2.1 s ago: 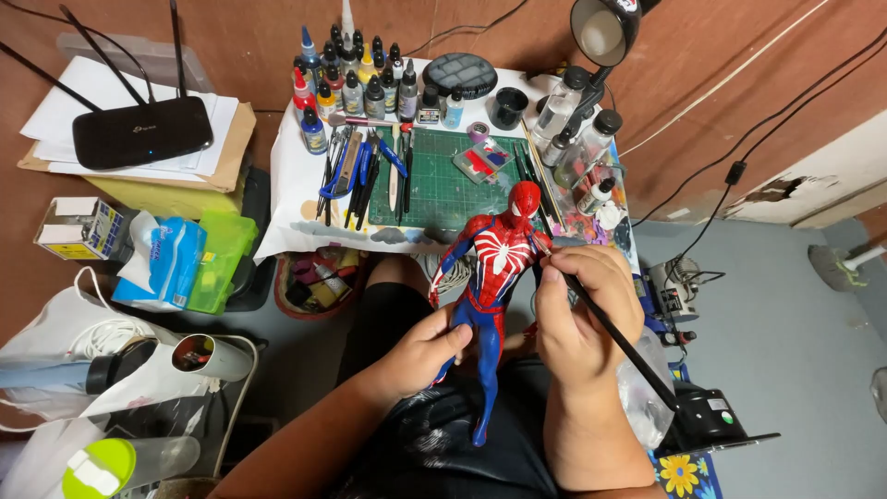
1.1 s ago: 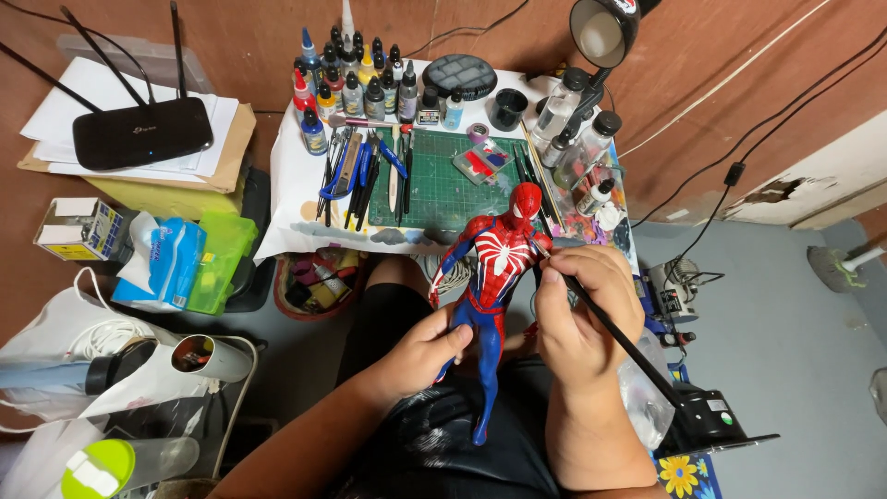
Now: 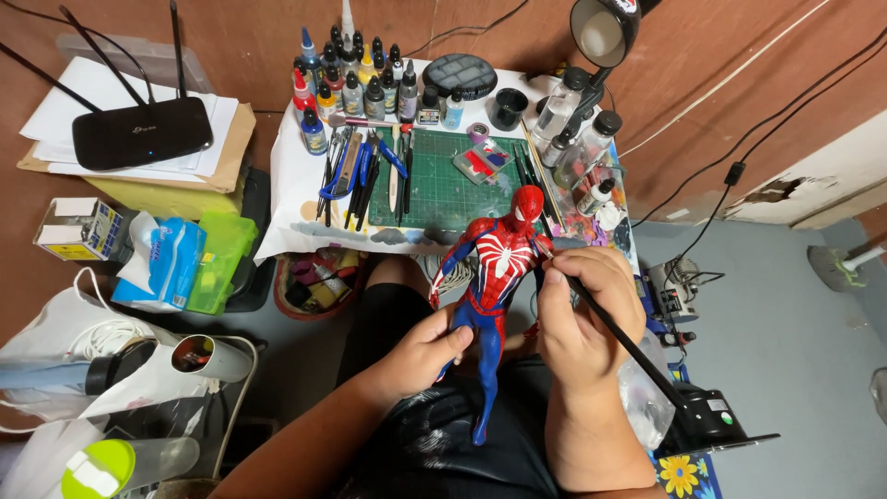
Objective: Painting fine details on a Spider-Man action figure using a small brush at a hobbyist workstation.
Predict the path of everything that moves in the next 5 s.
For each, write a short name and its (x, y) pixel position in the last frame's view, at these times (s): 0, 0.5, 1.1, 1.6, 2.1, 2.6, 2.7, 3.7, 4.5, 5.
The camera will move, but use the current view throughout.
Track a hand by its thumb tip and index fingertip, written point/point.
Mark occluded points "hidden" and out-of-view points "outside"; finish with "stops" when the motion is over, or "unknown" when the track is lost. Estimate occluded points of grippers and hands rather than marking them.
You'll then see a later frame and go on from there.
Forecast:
Spider-Man action figure: (489, 294) (489, 295) (489, 295) (490, 295) (489, 292) (423, 264) (419, 266) (407, 244) (448, 259) (458, 263)
black-handled fine paintbrush: (611, 324) (610, 325) (612, 325) (619, 329) (632, 322) (583, 211) (570, 196) (589, 164) (628, 266) (632, 300)
left hand: (469, 327)/(474, 337) (469, 327)/(473, 338) (470, 328)/(472, 341) (470, 327)/(474, 339) (468, 322)/(471, 334) (397, 292)/(413, 309) (393, 295)/(408, 308) (397, 293)/(399, 293) (434, 318)/(426, 307) (442, 321)/(428, 310)
right hand: (556, 262)/(558, 264) (555, 262)/(558, 266) (555, 264)/(558, 271) (563, 266)/(565, 271) (566, 262)/(570, 267) (550, 199)/(550, 196) (541, 187)/(540, 184) (552, 153)/(554, 148) (589, 252)/(600, 244) (591, 288)/(600, 280)

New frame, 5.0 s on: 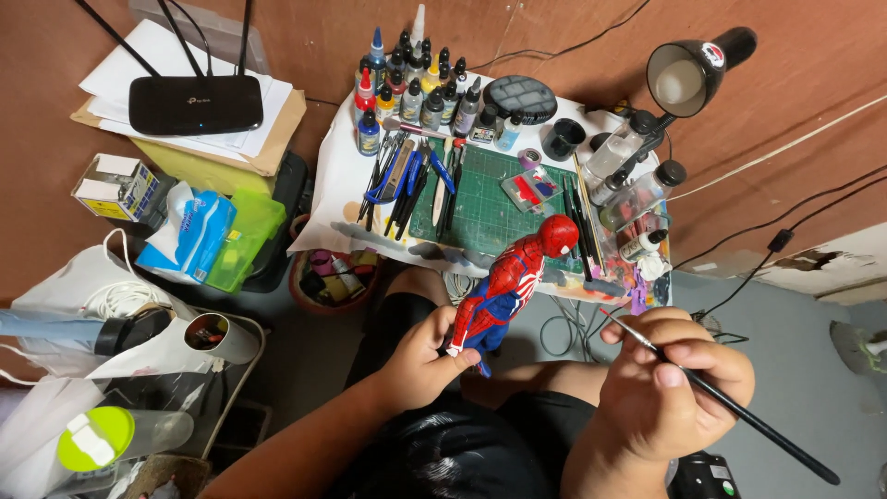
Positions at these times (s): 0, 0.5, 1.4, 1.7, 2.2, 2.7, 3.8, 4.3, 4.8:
Spider-Man action figure: (500, 298) (546, 335) (502, 265) (506, 263) (501, 266) stops
black-handled fine paintbrush: (711, 391) outside outside (721, 492) outside outside stops
left hand: (474, 356)/(461, 342) (509, 357)/(512, 329) (541, 292)/(536, 265) (540, 267)/(534, 235) (516, 249)/(512, 217) (505, 245)/(510, 220) (511, 248)/(506, 216) (526, 252)/(521, 234) (516, 253)/(517, 230)
right hand: (664, 367)/(674, 360) outside/(711, 485) outside/(732, 494) (664, 454)/(671, 440) (621, 478)/(639, 476) (599, 473)/(611, 475) stops

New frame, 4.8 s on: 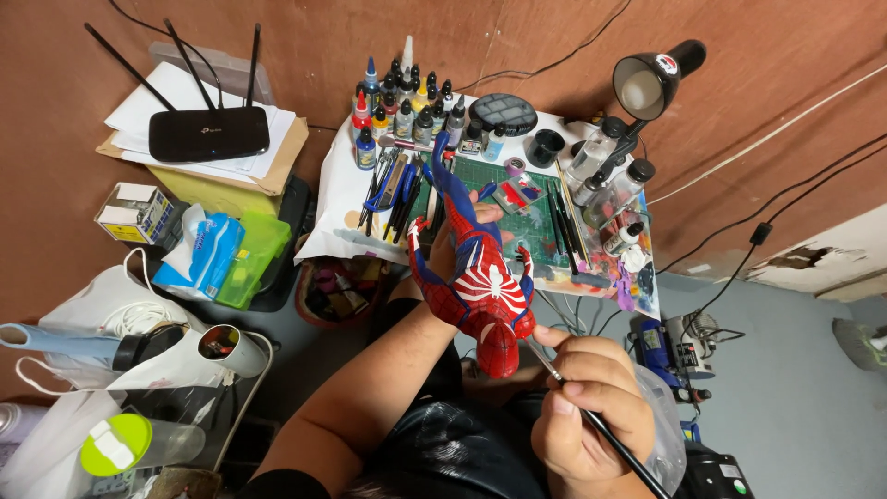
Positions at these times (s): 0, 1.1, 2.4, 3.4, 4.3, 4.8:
left hand: (497, 240)/(497, 218) (501, 238)/(501, 226) (503, 239)/(512, 240) (496, 241)/(487, 210) (508, 247)/(497, 224) (486, 239)/(493, 220)

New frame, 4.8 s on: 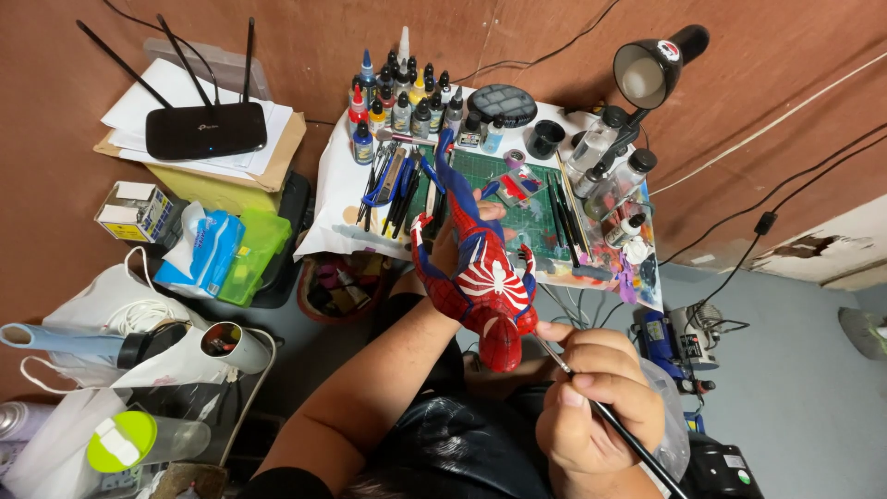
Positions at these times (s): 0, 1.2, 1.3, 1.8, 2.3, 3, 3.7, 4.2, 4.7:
black-handled fine paintbrush: (606, 414) (607, 413) (612, 413) (606, 409) (611, 411) (605, 417) (621, 426) stops
left hand: (487, 232)/(493, 213) (503, 230)/(502, 216) (503, 230)/(503, 216) (468, 263)/(467, 249) (498, 239)/(498, 219) (487, 229)/(501, 216) (509, 212)/(497, 202) (499, 216)/(495, 205) (506, 217)/(495, 204)
right hand: (571, 385)/(584, 387) (569, 382)/(583, 384) (574, 381)/(587, 384) (571, 381)/(580, 381) (575, 383)/(587, 385) (575, 398)/(588, 395) (581, 403)/(596, 399) (571, 397)/(581, 396) (572, 396)/(581, 394)

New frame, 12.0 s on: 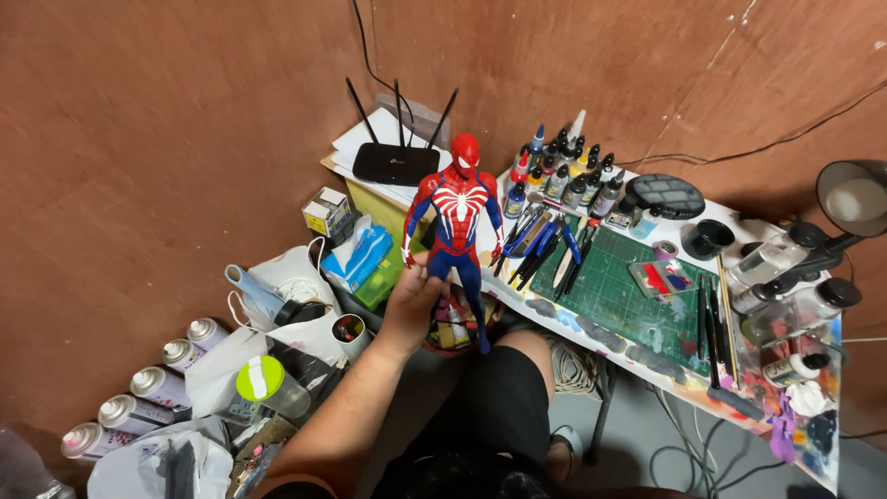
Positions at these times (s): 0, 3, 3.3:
Spider-Man action figure: (456, 236) (604, 278) (598, 290)
left hand: (439, 278)/(444, 261) (569, 323)/(579, 319) (558, 335)/(575, 331)

